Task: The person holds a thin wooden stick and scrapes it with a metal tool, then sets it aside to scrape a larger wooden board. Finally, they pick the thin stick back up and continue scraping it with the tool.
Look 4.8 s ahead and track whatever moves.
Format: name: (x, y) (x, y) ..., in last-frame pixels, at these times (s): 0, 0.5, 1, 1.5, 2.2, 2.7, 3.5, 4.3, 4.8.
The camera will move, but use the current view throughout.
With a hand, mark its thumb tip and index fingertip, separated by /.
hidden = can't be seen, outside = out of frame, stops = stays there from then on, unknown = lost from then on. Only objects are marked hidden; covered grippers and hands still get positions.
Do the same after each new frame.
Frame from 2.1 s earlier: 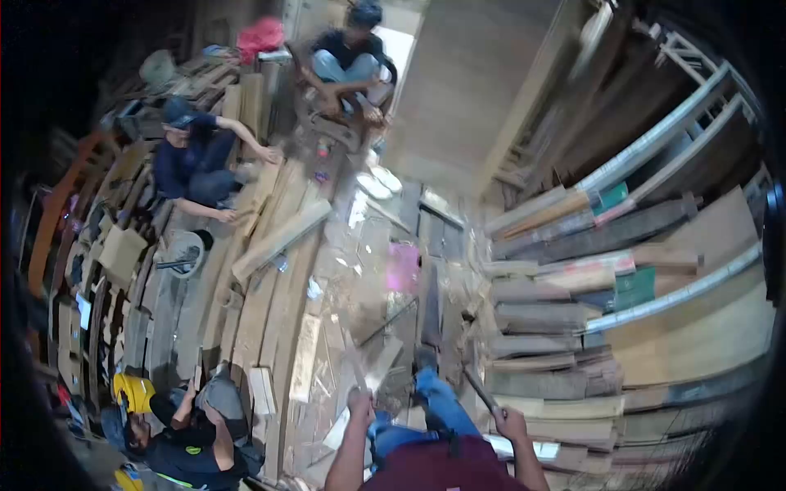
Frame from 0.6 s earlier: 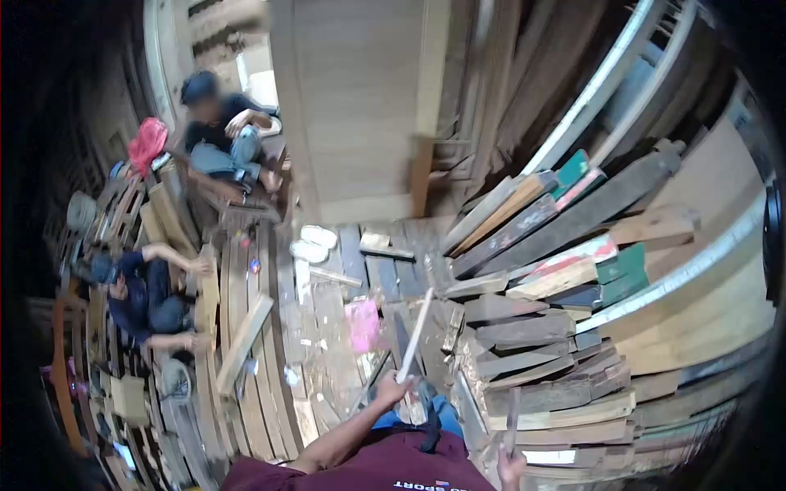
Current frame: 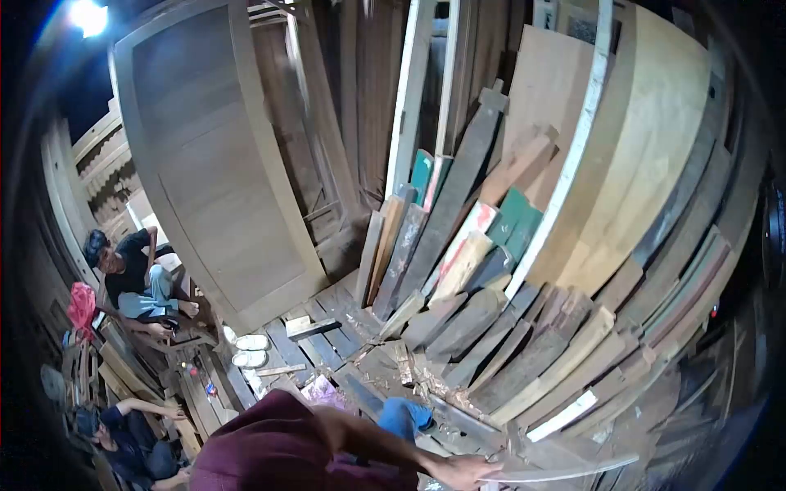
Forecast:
thin pale wooden stick: (559, 473) (213, 429) outside (329, 320) (361, 366) (314, 437) (319, 373) (281, 390) (282, 413)
dark flat file-like tool: (394, 407) (289, 371) outside (415, 449) (406, 312) (353, 459) (354, 366) (329, 407) (449, 402)
left hand: (483, 478)/(499, 461) outside outside (350, 379)/(337, 379) (394, 413)/(388, 422) (382, 463)/(379, 469) (353, 425)/(345, 430) (319, 445)/(316, 446) (304, 462)/(305, 465)
right hand: (494, 472)/(494, 478) (316, 372)/(311, 365) outside (454, 311)/(452, 311) (427, 327)/(424, 321) (380, 449)/(374, 439) (384, 386)/(385, 377) (367, 414)/(361, 402) (453, 434)/(462, 434)

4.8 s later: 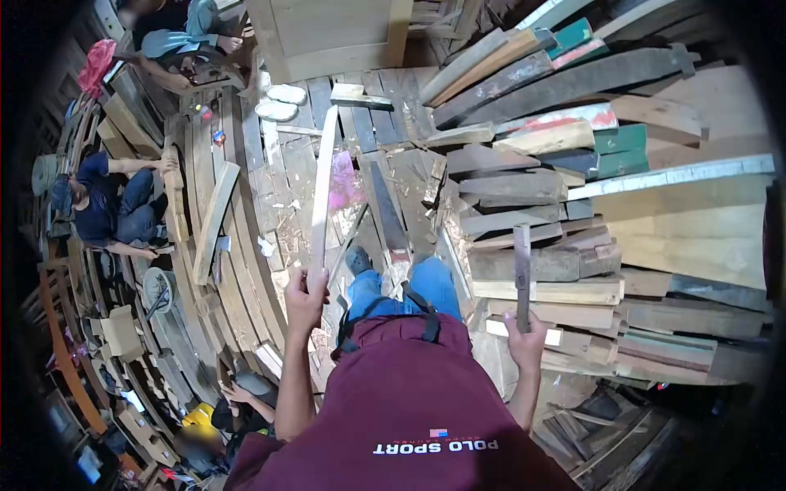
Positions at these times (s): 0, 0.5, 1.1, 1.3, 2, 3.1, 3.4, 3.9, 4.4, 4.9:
thin pale wooden stick: (322, 194) (352, 235) (420, 309) (409, 308) (379, 319) (387, 305) (389, 305) (384, 307) (389, 301) (391, 299)
dark flat file-like tool: (522, 276) (530, 294) (519, 336) (487, 326) (454, 271) (467, 279) (465, 272) (465, 270) (459, 266) (458, 264)
left hand: (324, 272)/(321, 274) (365, 317)/(360, 318) (427, 368)/(418, 368) (416, 357)/(410, 358) (395, 347)/(391, 349) (401, 336)/(398, 339) (403, 335)/(399, 338) (399, 336)/(396, 339) (403, 331)/(399, 333) (405, 331)/(401, 333)
right hand: (507, 314)/(511, 317) (529, 330)/(532, 329) (520, 364)/(530, 360) (491, 352)/(500, 341) (443, 294)/(461, 280) (458, 295)/(463, 288) (445, 292)/(463, 288) (453, 290)/(465, 281) (449, 288)/(459, 275) (448, 287)/(459, 274)

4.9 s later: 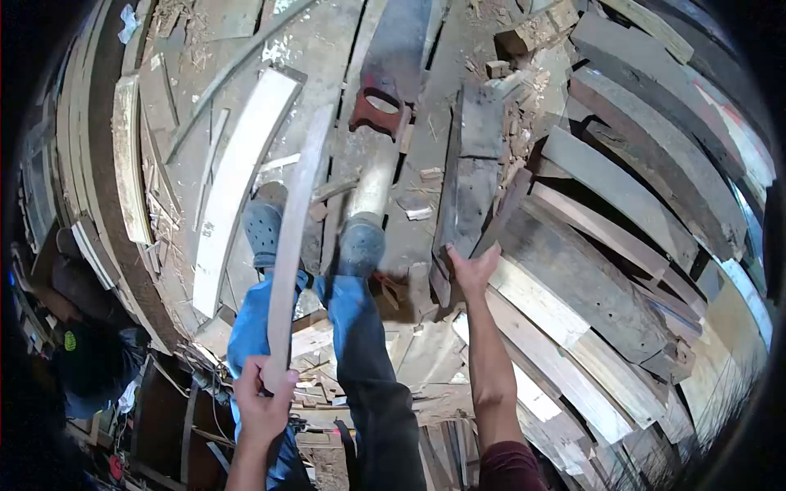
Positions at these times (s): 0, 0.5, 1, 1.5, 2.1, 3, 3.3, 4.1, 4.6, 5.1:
thin pale wooden stick: (291, 236) (285, 239) (101, 193) hidden hidden hidden hidden (85, 278) (77, 338) (93, 321)
dark flat file-like tool: (502, 214) (502, 221) (549, 285) (633, 390) (730, 198) hidden hidden (109, 282) (102, 328) (107, 284)
dark weathered wooden block: (470, 184) (470, 197) (488, 124) (488, 124) (488, 124) hidden hidden hidden hidden hidden
left hand: (292, 373)/(278, 371) (286, 370)/(273, 368) (198, 486)/(181, 464) unknown
right hand: (453, 248)/(491, 233) (453, 256)/(486, 242) (507, 351)/(534, 344) (549, 477)/(591, 459) (698, 353)/(719, 313) unknown

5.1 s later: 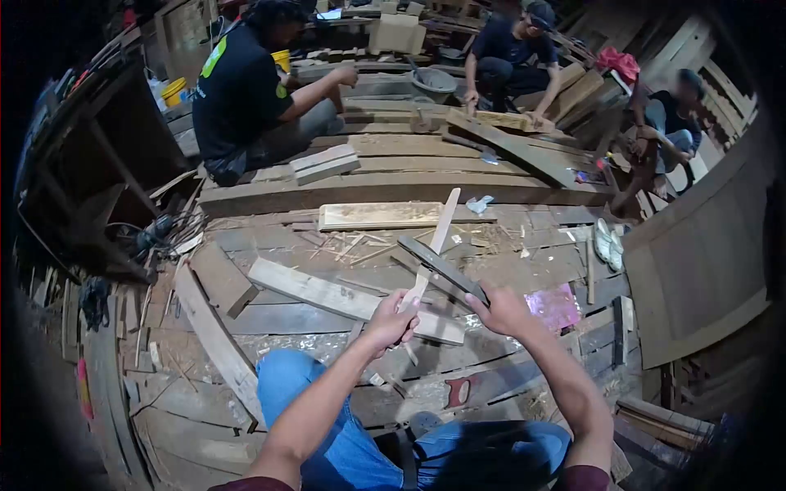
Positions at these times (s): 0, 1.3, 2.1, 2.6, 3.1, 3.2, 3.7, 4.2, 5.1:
thin pale wooden stick: (434, 252) (412, 269) (412, 281) (421, 283) (419, 287) (412, 278) (409, 272) (418, 271) (435, 288)
dark flat file-like tool: (442, 269) (418, 285) (420, 290) (445, 276) (436, 283) (423, 289) (405, 300) (416, 296) (467, 261)
left hand: (420, 300)/(420, 303) (389, 332)/(383, 327) (385, 340)/(378, 329) (388, 344)/(381, 328) (389, 342)/(369, 336) (391, 334)/(369, 331) (387, 328)/(380, 327) (386, 331)/(383, 328) (393, 348)/(391, 343)
right hand: (469, 296)/(481, 287) (450, 313)/(467, 302) (449, 321)/(467, 317) (466, 310)/(483, 308) (458, 317)/(472, 311) (448, 320)/(465, 319) (441, 333)/(435, 304) (447, 338)/(440, 305) (480, 306)/(484, 277)

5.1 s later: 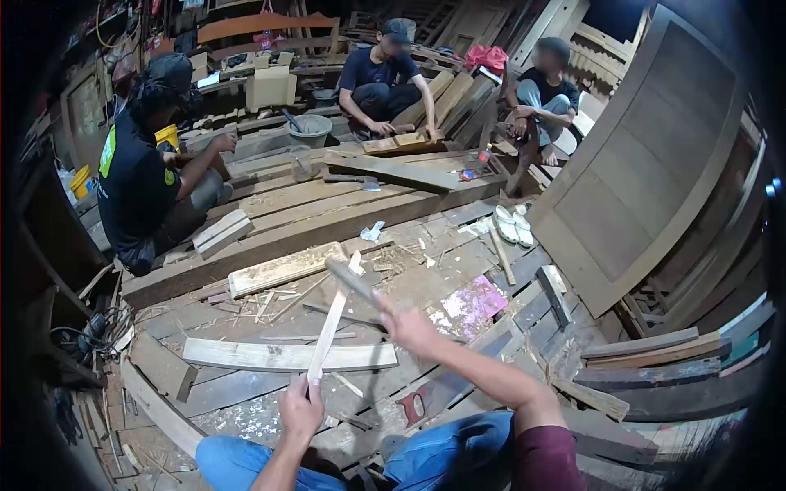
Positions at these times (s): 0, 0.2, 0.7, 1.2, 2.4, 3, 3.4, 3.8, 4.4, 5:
thin pale wooden stick: (333, 317) (329, 319) (315, 300) (329, 324) (297, 316) (303, 308) (298, 308) (295, 306) (332, 316) (319, 322)
dark flat file-like tool: (356, 285) (344, 305) (336, 295) (375, 254) (325, 289) (328, 291) (321, 300) (312, 326) (365, 262) (322, 306)
left hand: (315, 380)/(313, 377) (314, 380)/(314, 381) (303, 374)/(302, 374) (311, 383)/(307, 379) (298, 373)/(297, 372) (301, 374)/(299, 369) (297, 375)/(295, 371) (297, 376)/(293, 370) (315, 383)/(311, 376) (311, 381)/(309, 379)
right hand: (382, 321)/(378, 294) (379, 330)/(371, 302) (370, 332)/(360, 300) (397, 290)/(393, 259) (363, 327)/(349, 297) (361, 336)/(349, 309) (359, 347)/(342, 320) (362, 347)/(341, 327) (390, 302)/(386, 272) (365, 340)/(350, 316)

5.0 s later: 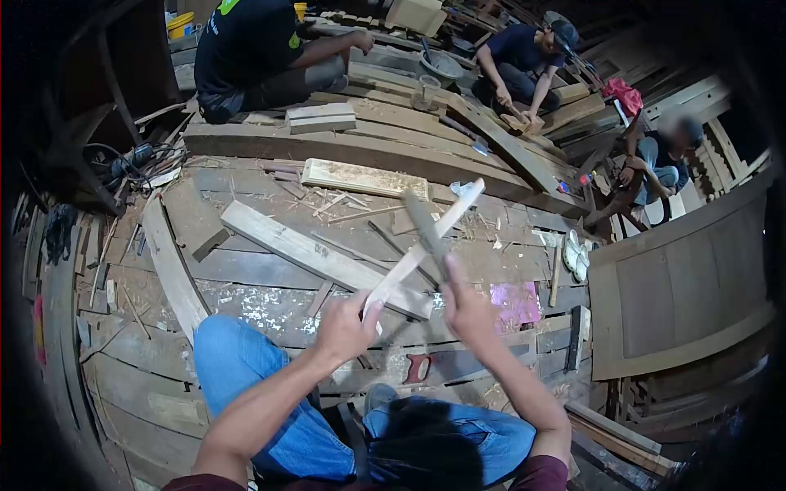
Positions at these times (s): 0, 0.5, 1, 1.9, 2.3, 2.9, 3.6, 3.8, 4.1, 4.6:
thin pale wooden stick: (421, 248) (409, 224) (409, 254) (437, 242) (445, 244) (433, 255) (409, 233) (409, 239) (401, 226) (413, 248)
dark flat file-like tool: (427, 233) (382, 257) (481, 206) (490, 203) (452, 216) (477, 217) (403, 243) (437, 222) (390, 250) (452, 219)
left hand: (380, 304)/(376, 299) (370, 290)/(366, 286) (376, 299)/(372, 294) (377, 310)/(376, 304) (380, 312)/(379, 303) (374, 308)/(370, 312) (360, 295)/(364, 307) (361, 295)/(363, 311) (355, 287)/(366, 298) (362, 299)/(368, 315)
right hand: (449, 287)/(454, 257) (424, 302)/(423, 269) (481, 261)/(491, 229) (492, 256)/(505, 225) (475, 273)/(479, 241) (484, 271)/(495, 237) (430, 298)/(430, 264) (454, 271)/(459, 241) (433, 295)/(430, 263) (463, 270)/(470, 238)

